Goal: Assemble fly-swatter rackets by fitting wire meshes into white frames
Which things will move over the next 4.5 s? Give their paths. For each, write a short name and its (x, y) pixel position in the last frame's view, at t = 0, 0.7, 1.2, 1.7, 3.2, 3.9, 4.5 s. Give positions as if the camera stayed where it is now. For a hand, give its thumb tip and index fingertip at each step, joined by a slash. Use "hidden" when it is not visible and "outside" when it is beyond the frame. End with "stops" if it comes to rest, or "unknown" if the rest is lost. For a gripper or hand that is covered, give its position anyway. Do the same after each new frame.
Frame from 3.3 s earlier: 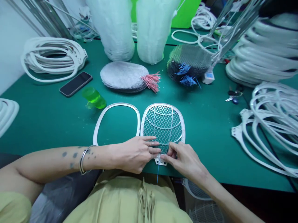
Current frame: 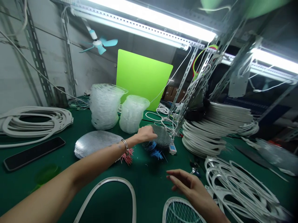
diamond wire mesh with blue lead: (158, 134) (156, 132) (160, 133) (162, 174) outside outside outside
left hand: (154, 137)/(152, 139) (153, 139)/(151, 140) (161, 125)/(160, 126) outside/(109, 199) outside outside outside/(109, 210)
right hand: (170, 174)/(166, 172) (160, 134)/(159, 135) (168, 132)/(163, 136) (175, 197)/(173, 190) outside outside outside

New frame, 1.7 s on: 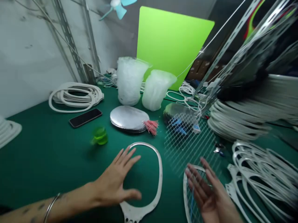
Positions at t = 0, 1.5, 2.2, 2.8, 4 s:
diamond wire mesh with blue lead: (189, 146) (142, 172) (143, 170) (142, 170) (141, 167)
left hand: (142, 193)/(144, 155) (130, 174)/(132, 171) (129, 168)/(131, 169) (140, 181)/(144, 162) outside/(145, 215)
right hand: (203, 163)/(199, 159) (149, 182)/(152, 180) (150, 180)/(152, 179) (149, 180)/(151, 180) (139, 195)/(135, 170)

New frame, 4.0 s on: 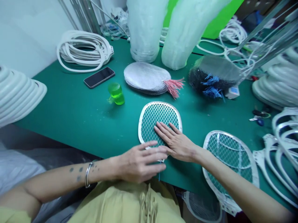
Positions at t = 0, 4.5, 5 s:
left hand: (157, 168)/(165, 161) (159, 99)/(160, 101) (159, 100)/(159, 102)

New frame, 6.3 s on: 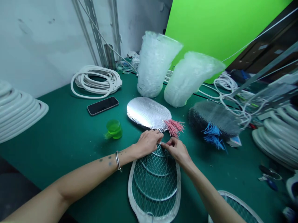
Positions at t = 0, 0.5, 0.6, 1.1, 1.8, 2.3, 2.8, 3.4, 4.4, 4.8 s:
white oval racket frame: (155, 182) (155, 183) (155, 187) (155, 183) (156, 178) (162, 187) stops
diamond wire mesh with blue lead: (155, 180) (155, 181) (155, 185) (155, 178) (156, 172) (164, 179) stops
translucent ribbed plastic spacer: (156, 177) (156, 178) (155, 183) (156, 176) (157, 170) (164, 177) stops
left hand: (156, 141)/(159, 143) (157, 160)/(157, 158) (151, 196)/(151, 191) (135, 211)/(144, 218) outside (140, 194)/(151, 170) (156, 139)/(158, 130) (156, 112)/(152, 105) (156, 113)/(152, 105) (156, 110)/(151, 105)
right hand: (163, 143)/(168, 147) (172, 166)/(175, 167) (171, 212)/(172, 207) outside (150, 215)/(161, 221) (155, 213)/(167, 183) (176, 209)/(184, 182) (165, 121)/(167, 123) (165, 120)/(169, 119) (165, 116)/(168, 115)

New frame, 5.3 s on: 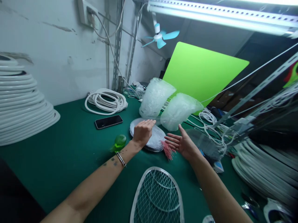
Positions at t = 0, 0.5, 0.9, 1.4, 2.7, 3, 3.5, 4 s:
fine silver mesh with red lead: (154, 129) (166, 215) (161, 218) (160, 215) (157, 203) stops
left hand: (150, 125)/(155, 121) (139, 203)/(159, 207) (135, 209)/(154, 208) (152, 200)/(162, 195) (161, 196)/(167, 177) (158, 196)/(164, 178) (154, 191)/(162, 175) outside
right hand: (178, 124)/(167, 134) outside outside outside outside/(159, 191) outside/(160, 192) outside/(154, 186) outside/(148, 189)

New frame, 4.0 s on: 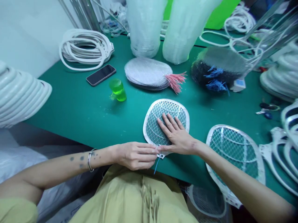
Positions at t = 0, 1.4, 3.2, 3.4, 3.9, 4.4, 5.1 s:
white racket frame with fitted mesh: (235, 161) (235, 161) hidden hidden (167, 127) stops
fine silver mesh with red lead: (167, 124) (168, 125) (168, 135) (168, 135) hidden hidden hidden
left hand: (148, 165)/(151, 166) (161, 131)/(166, 122) (193, 91)/(191, 97) (173, 91)/(171, 89) (153, 105)/(153, 107) (153, 107)/(150, 110) (151, 108)/(148, 113)
right hand: (157, 148)/(158, 119) (157, 152)/(158, 119) (231, 160)/(279, 138) (167, 151)/(171, 125) (195, 127)/(193, 126) (191, 126)/(191, 123) (191, 126)/(192, 124)

